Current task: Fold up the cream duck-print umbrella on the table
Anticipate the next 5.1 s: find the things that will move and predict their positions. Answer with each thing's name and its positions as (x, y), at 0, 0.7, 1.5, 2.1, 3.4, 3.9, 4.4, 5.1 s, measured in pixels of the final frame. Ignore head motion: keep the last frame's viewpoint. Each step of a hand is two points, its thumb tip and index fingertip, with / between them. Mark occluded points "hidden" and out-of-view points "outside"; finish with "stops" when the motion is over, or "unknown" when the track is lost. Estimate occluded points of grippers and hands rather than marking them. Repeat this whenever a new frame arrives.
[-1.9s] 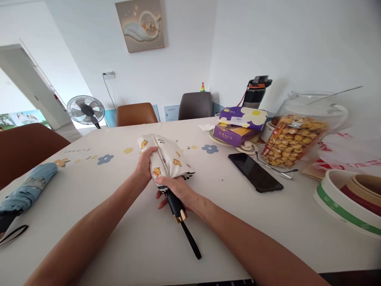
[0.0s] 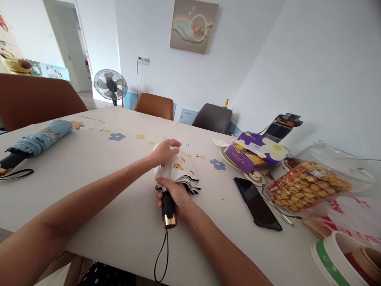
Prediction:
cream duck-print umbrella: (171, 172) (174, 172) (169, 165) (174, 164) (172, 166) (168, 171) stops
left hand: (177, 151)/(180, 146) (196, 156)/(200, 158) (128, 157)/(133, 158) (141, 155)/(150, 156) unknown
right hand: (159, 179)/(158, 181) (161, 176)/(160, 180) (172, 164)/(167, 173) (169, 173)/(171, 178) (165, 171)/(163, 173) (158, 177)/(158, 183) (159, 176)/(158, 178) (161, 175)/(161, 183)

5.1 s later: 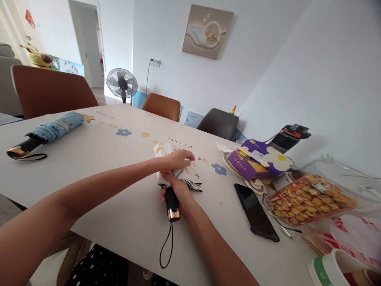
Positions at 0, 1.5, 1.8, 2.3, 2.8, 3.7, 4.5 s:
cream duck-print umbrella: (171, 170) (173, 167) (172, 167) (176, 164) (177, 165) (176, 164) (182, 157)
left hand: (188, 161)/(194, 160) (145, 150)/(147, 152) (143, 155)/(146, 157) (142, 155)/(143, 159) (167, 151)/(170, 151) unknown
right hand: (163, 172)/(162, 180) (167, 170)/(167, 172) (173, 165)/(168, 174) (171, 169)/(175, 175) (169, 170)/(172, 175) (170, 170)/(170, 178) (178, 163)/(175, 175)

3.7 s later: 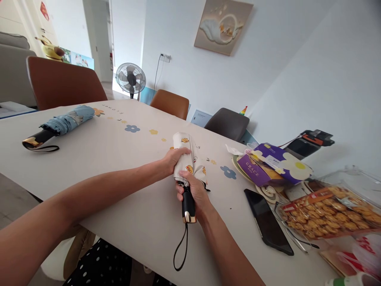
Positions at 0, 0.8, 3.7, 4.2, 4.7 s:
cream duck-print umbrella: (187, 165) (194, 158) (198, 158) (193, 158) (197, 158)
right hand: (180, 171)/(180, 180) (190, 164)/(186, 177) (191, 164)/(187, 172) (186, 166)/(185, 178) (188, 165)/(187, 173)

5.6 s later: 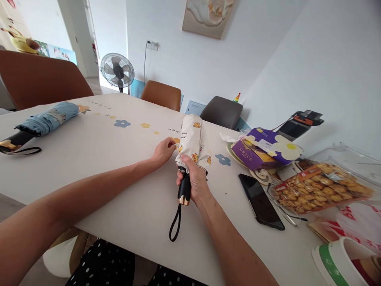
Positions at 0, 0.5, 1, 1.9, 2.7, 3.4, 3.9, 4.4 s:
cream duck-print umbrella: (190, 148) (190, 148) (181, 151) (181, 153) (180, 158) stops
left hand: (173, 146)/(175, 146) (179, 137)/(180, 143) (187, 134)/(187, 138) (181, 141)/(186, 144) (198, 160)/(196, 143) (194, 161)/(197, 153) (186, 143)/(191, 143) (177, 132)/(184, 130)
right hand: (182, 154)/(181, 162) (181, 156)/(181, 166) (171, 162)/(175, 168) (167, 164)/(170, 162) (169, 170)/(170, 170) (167, 170)/(169, 172) (168, 169)/(169, 173) (166, 167)/(169, 173)

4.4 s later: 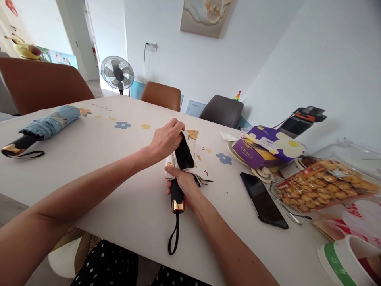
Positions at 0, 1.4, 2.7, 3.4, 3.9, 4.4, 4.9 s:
cream duck-print umbrella: (181, 160) (178, 155) (176, 158) (176, 157) (184, 153) (180, 151) (179, 153)
left hand: (177, 132)/(183, 130) (144, 139)/(156, 142) (145, 159)/(151, 161) (182, 148)/(178, 131) unknown
right hand: (166, 167)/(169, 173) (167, 164)/(170, 168) (172, 163)/(174, 167) (168, 164)/(169, 172) (174, 162)/(174, 171) (172, 159)/(172, 159) (172, 159)/(172, 159)

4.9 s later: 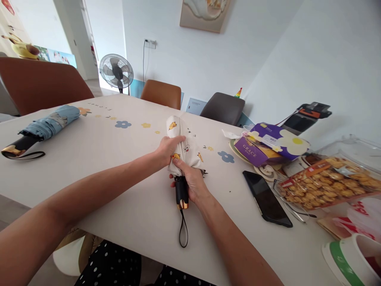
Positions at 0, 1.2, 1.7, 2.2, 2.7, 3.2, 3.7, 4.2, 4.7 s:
cream duck-print umbrella: (181, 152) (178, 154) (176, 154) (176, 156) (176, 157) (176, 159) stops
left hand: (187, 138)/(182, 139) (177, 120)/(181, 125) (176, 124)/(174, 126) (176, 126)/(173, 128) (176, 128)/(173, 129) (177, 130)/(174, 131) stops
right hand: (174, 159)/(174, 159) (169, 162)/(169, 168) (169, 162)/(168, 168) (172, 161)/(174, 155) (171, 162)/(173, 157) (168, 162)/(166, 169) stops

